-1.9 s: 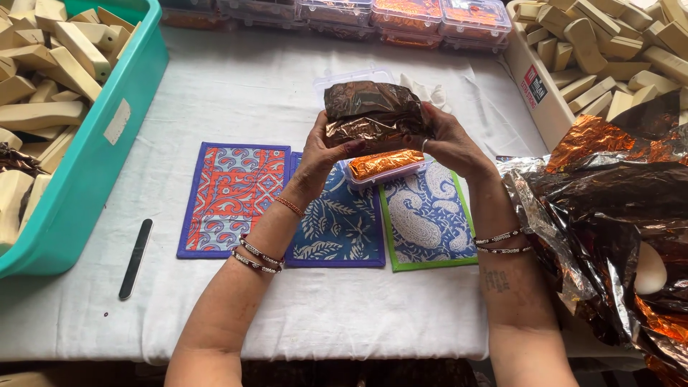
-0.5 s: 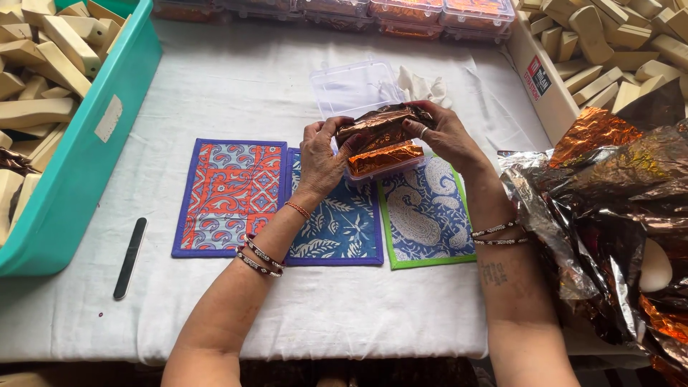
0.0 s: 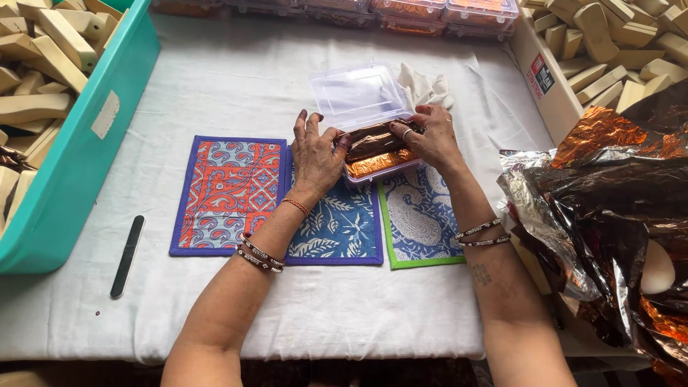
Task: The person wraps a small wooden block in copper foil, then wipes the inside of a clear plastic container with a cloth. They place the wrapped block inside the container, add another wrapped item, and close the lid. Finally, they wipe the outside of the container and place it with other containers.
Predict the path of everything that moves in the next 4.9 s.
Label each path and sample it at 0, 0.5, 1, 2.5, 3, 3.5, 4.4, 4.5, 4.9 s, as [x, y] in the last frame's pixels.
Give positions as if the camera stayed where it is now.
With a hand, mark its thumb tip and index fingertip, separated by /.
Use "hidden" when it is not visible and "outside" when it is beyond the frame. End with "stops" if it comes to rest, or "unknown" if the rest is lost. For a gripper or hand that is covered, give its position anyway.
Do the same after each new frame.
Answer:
clear plastic container with hinged lid: [380, 151] [380, 151] [378, 152] [362, 131] stops
left hand: [351, 140]/[343, 136] [342, 136]/[316, 106] [328, 128]/[312, 99] [341, 141]/[343, 121] [348, 140]/[342, 113] [368, 158]/[356, 160] [325, 131]/[316, 111] [328, 135]/[312, 114] [342, 142]/[313, 122]
right hand: [392, 127]/[410, 118] [428, 105]/[420, 112] [452, 104]/[426, 110] [383, 135]/[374, 123] [344, 171]/[344, 139] [348, 184]/[334, 169] [390, 130]/[393, 110] [396, 129]/[403, 108] [402, 125]/[409, 106]

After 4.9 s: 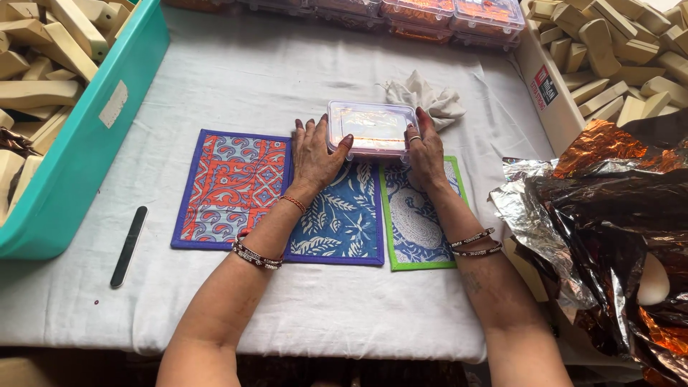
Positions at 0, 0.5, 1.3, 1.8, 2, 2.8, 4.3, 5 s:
dark copper foil-wrapped block: hidden [359, 126] [356, 115] [354, 123] [354, 123] [377, 120] [390, 115] [363, 123]
clear plastic container with hinged lid: [370, 130] [361, 135] [360, 124] [359, 131] [356, 135] [368, 132] [378, 130] [365, 132]
white wiping cloth: [425, 100] [425, 100] [425, 100] [424, 103] [403, 113] [339, 136] [338, 116] [409, 100]
left hand: [350, 140]/[321, 118] [345, 133]/[316, 100] [328, 120]/[308, 98] [333, 124]/[310, 100] [343, 133]/[317, 104] [338, 125]/[325, 110] [357, 146]/[337, 114] [336, 127]/[323, 102]
right hand: [411, 126]/[419, 107] [406, 126]/[403, 106] [412, 121]/[405, 109] [423, 118]/[428, 112] [394, 118]/[409, 109] [347, 154]/[350, 147] [352, 148]/[345, 118] [421, 117]/[412, 107]

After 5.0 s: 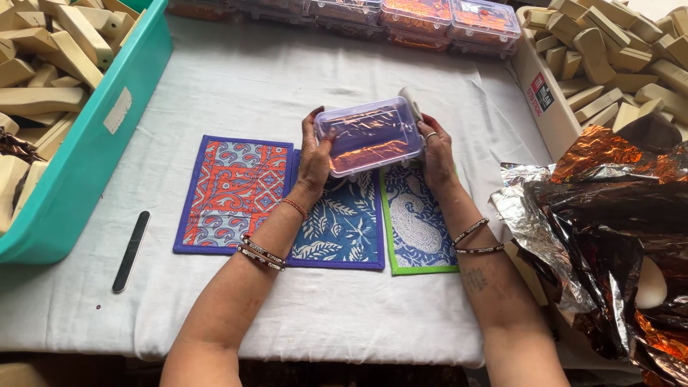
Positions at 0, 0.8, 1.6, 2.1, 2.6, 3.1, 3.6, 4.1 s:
dark copper foil-wrapped block: [365, 128] [340, 115] [350, 128] [360, 144] [369, 146] [331, 122] [344, 121] [387, 172]
clear plastic container with hinged lid: [368, 137] [343, 125] [354, 138] [366, 155] [381, 152] [344, 118] [357, 116] [386, 158]
white wiping cloth: [411, 105] [391, 133] [398, 114] [391, 108] [419, 100] [383, 128] [407, 123] [431, 118]
left hand: [340, 132]/[327, 108] [303, 120]/[295, 110] [312, 121]/[309, 106] [334, 138]/[335, 129] [346, 147]/[353, 115] [324, 126]/[317, 107] [334, 127]/[305, 110] [365, 149]/[350, 120]
right hand: [423, 122]/[413, 112] [409, 129]/[390, 116] [404, 129]/[397, 113] [411, 131]/[399, 118] [446, 120]/[415, 112] [402, 129]/[379, 125] [399, 130]/[395, 117] [430, 119]/[428, 117]

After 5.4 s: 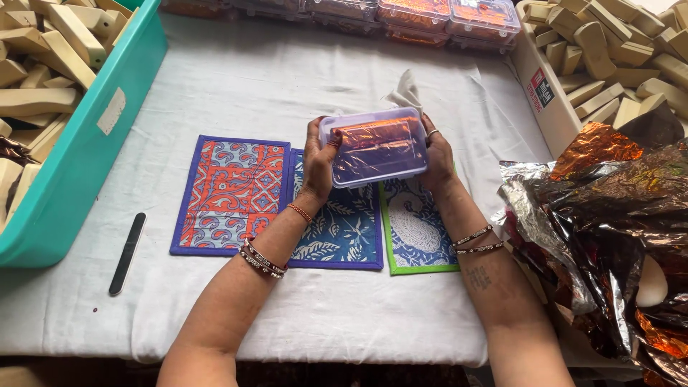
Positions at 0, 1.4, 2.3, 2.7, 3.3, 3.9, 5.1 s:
dark copper foil-wrapped block: [376, 160] [402, 151] [368, 107] [380, 128] [379, 128] [379, 127] hidden
clear plastic container with hinged lid: [373, 147] [388, 150] [364, 118] [381, 139] [374, 139] [379, 136] outside
white wiping cloth: [407, 94] [409, 94] [414, 99] [425, 106] [367, 109] [426, 104] [403, 126]
left hand: [339, 133]/[335, 119] [369, 155]/[349, 133] [303, 117]/[321, 116] [355, 136]/[336, 129] [353, 141]/[334, 133] [364, 149]/[334, 128] outside
right hand: [425, 121]/[406, 108] [428, 115]/[407, 110] [423, 115]/[414, 105] [427, 113]/[429, 110] [368, 137]/[370, 109] [428, 123]/[417, 119] [404, 143]/[405, 132]

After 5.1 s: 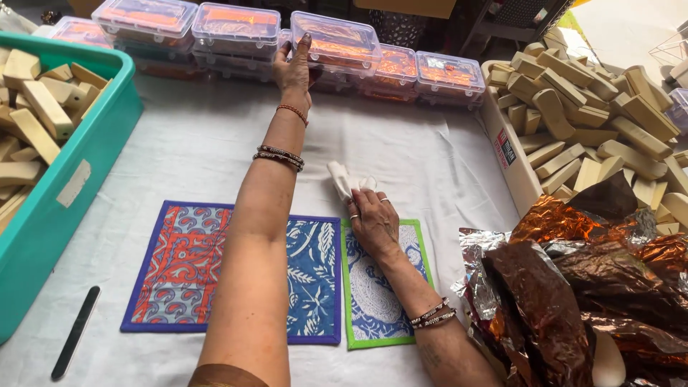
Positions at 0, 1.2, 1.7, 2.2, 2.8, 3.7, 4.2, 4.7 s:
clear plastic container with hinged lid: [335, 43] [318, 32] [302, 43] stops
white wiping cloth: [350, 184] [350, 181] [351, 182] [349, 180] [331, 195] [321, 199] stops
pale wooden block: hidden hidden hidden hidden hidden [3, 102] [5, 87] [225, 171]
left hand: [309, 35]/[296, 40] [351, 81]/[348, 58] [343, 136]/[336, 116] [327, 186]/[325, 159] [300, 221]/[296, 197] [42, 124]/[1, 108] outside [23, 102]/[20, 97]
right hand: [351, 201]/[354, 189] [351, 200]/[354, 187] [354, 201]/[356, 188] [355, 198]/[358, 186] [335, 211]/[341, 200] [325, 218]/[330, 206] stops

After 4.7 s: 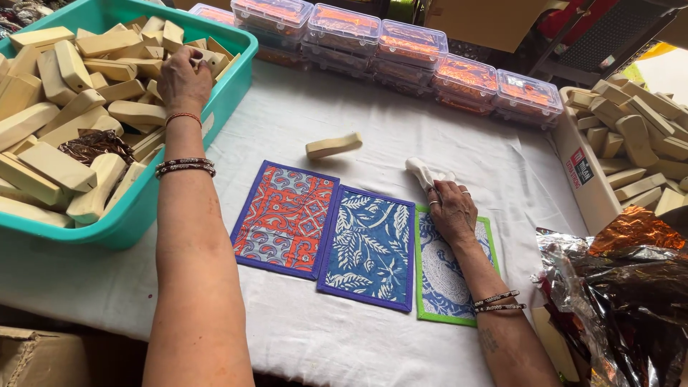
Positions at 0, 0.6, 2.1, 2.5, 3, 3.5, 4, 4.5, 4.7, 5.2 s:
white wiping cloth: [428, 175] [432, 174] [449, 173] [422, 159] [444, 169] [434, 169] [417, 174] [438, 161] [421, 172] [429, 168]
pale wooden block: [333, 146] [333, 146] hidden hidden [405, 171] [411, 167] stops
pale wooden block: [210, 62] hidden [417, 178] [405, 190] [424, 190] [420, 188] [419, 191] [418, 194] [411, 193] [416, 189]
left hand: [205, 61]/[201, 57] [207, 78]/[204, 51] [412, 195]/[406, 166] [409, 197]/[406, 181] [417, 193]/[402, 193] [418, 205]/[411, 175] [410, 203]/[409, 174] [415, 187]/[410, 184] [411, 184]/[405, 178] [417, 202]/[412, 169]
right hand: [431, 192]/[435, 183] [434, 191]/[439, 183] [457, 185]/[459, 179] [424, 189]/[425, 175] [463, 180]/[462, 178] [449, 188]/[448, 177] [421, 192]/[424, 180] [437, 186]/[443, 170] [426, 193]/[430, 176] [439, 184]/[438, 164]

